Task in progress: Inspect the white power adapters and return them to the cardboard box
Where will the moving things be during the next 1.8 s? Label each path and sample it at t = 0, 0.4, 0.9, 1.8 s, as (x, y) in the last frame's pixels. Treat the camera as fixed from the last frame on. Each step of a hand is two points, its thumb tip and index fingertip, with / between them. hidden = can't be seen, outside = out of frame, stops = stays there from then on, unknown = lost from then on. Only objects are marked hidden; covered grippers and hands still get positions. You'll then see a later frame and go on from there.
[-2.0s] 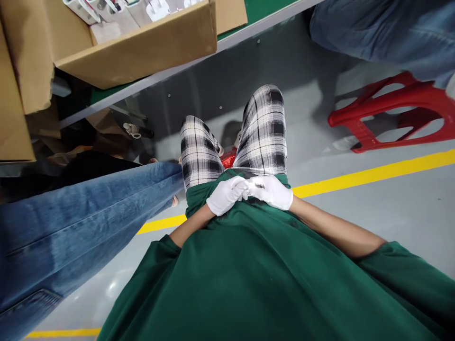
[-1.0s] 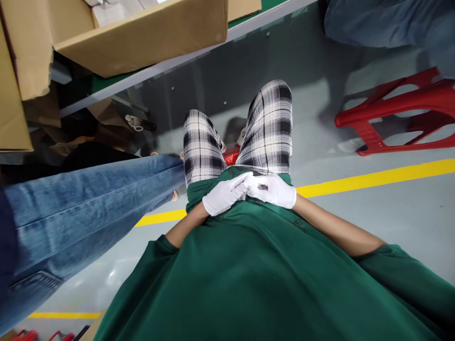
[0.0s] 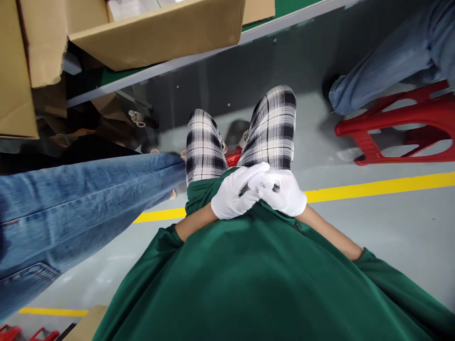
white power adapter: (259, 182) (262, 182) (261, 171) (261, 161)
left hand: (262, 194)/(267, 167) (253, 192)/(267, 168) (268, 180)/(276, 157) (272, 164)/(274, 145)
right hand: (253, 186)/(255, 194) (252, 188)/(248, 192) (258, 175)/(251, 184) (271, 161)/(262, 184)

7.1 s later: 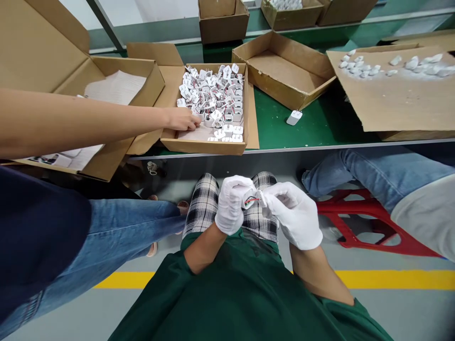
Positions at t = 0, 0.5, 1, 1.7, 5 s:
white power adapter: (250, 199) (248, 193) (245, 193) (244, 192) (251, 196)
left hand: (238, 187)/(248, 184) (232, 178)/(251, 179) (232, 181)/(247, 179) (233, 186)/(246, 185) (243, 186)/(249, 192)
right hand: (263, 199)/(263, 199) (255, 195)/(254, 194) (253, 197)/(251, 195) (252, 198)/(251, 184) (258, 189)/(257, 204)

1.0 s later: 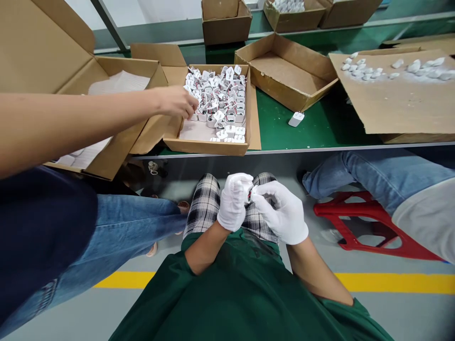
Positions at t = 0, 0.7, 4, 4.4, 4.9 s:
left hand: (235, 182)/(250, 180) (236, 186)/(248, 186) (245, 186)/(252, 193) (249, 190)/(249, 196) (249, 191)/(252, 192)
right hand: (255, 198)/(254, 195) (255, 198)/(254, 184) (260, 190)/(260, 205) (258, 190)/(261, 207) (255, 191)/(257, 204)

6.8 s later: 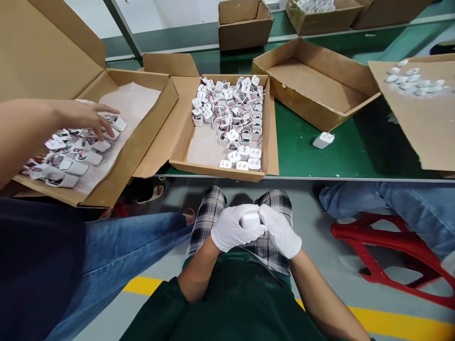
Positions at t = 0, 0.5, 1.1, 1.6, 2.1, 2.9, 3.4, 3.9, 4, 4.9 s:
white power adapter: (250, 221) (247, 206) (249, 205) (249, 202) (255, 215) (259, 246) (256, 253) (246, 260) (245, 257) (241, 250)
right hand: (260, 210)/(262, 225) (255, 195)/(253, 206) (256, 196)/(259, 208) (256, 197)/(256, 207) (259, 208)/(262, 225) (262, 238)/(264, 252) (261, 247)/(267, 265) (252, 256)/(256, 267) (251, 255)/(254, 263) (246, 254)/(249, 249)

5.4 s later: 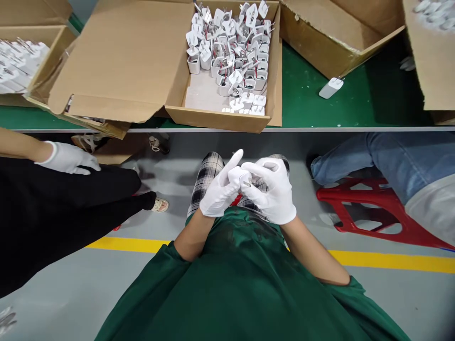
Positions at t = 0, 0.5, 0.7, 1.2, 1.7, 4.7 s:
white power adapter: (240, 177) (242, 174) (243, 174) (250, 171) (247, 175) (238, 176)
left hand: (243, 179)/(242, 153) (246, 175)/(239, 150) (245, 177)/(240, 148) (244, 176)/(246, 163) (246, 179)/(248, 167) (226, 180)/(236, 160)
right hand: (243, 183)/(242, 167) (247, 184)/(244, 164) (253, 181)/(244, 167) (250, 179)/(251, 160) (250, 182)/(248, 164) (241, 187)/(240, 168)

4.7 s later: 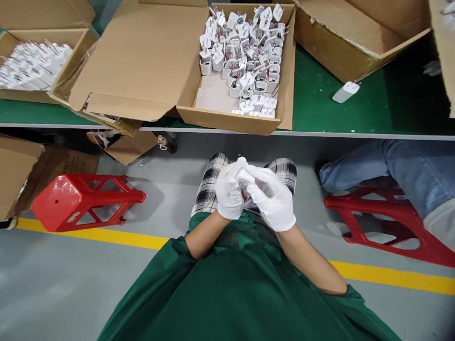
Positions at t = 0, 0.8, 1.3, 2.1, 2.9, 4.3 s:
white power adapter: (245, 178) (262, 214) (259, 187) (254, 190) (260, 195) hidden
left hand: (233, 181)/(244, 162) (258, 233)/(250, 193) (252, 197)/(257, 172) unknown
right hand: (247, 189)/(248, 170) (264, 222)/(271, 207) (260, 199)/(260, 178) (254, 199)/(258, 183) (258, 198)/(266, 188) (227, 110)/(231, 112)

